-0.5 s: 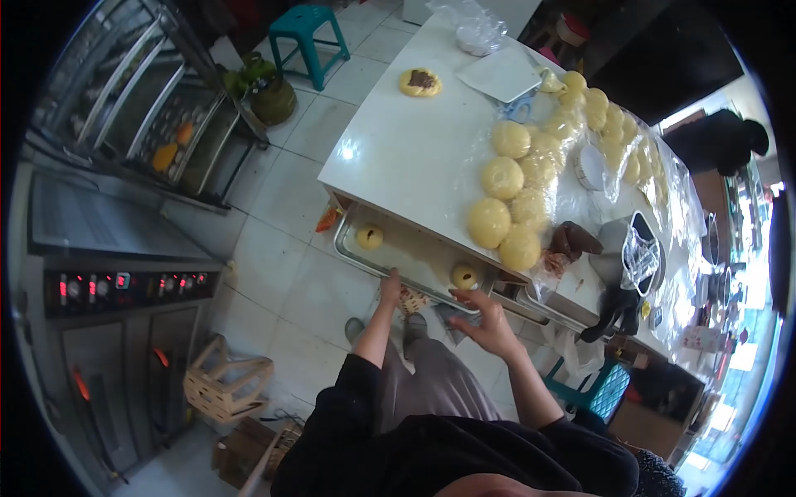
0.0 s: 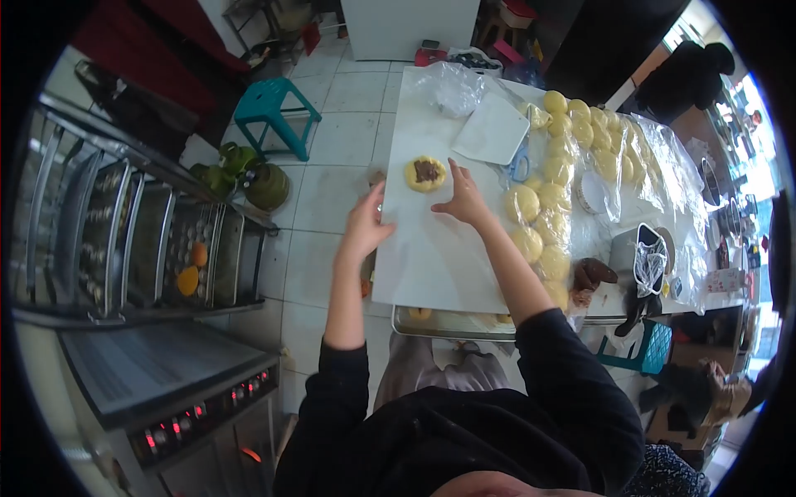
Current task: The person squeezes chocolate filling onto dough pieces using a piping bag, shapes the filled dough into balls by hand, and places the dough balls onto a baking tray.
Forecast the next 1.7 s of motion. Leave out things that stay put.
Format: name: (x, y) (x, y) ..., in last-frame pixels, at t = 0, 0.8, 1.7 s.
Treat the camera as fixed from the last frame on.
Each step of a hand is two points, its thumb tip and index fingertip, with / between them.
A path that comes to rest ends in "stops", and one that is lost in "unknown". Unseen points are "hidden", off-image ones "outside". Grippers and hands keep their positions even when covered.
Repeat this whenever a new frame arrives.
flattened dough piece with chocolate filling: (425, 173) (442, 209) hidden
left hand: (395, 225)/(380, 182) (436, 230)/(432, 193) (535, 121)/(534, 97)
right hand: (434, 205)/(450, 158) (451, 224)/(457, 195) (654, 318)/(656, 296)

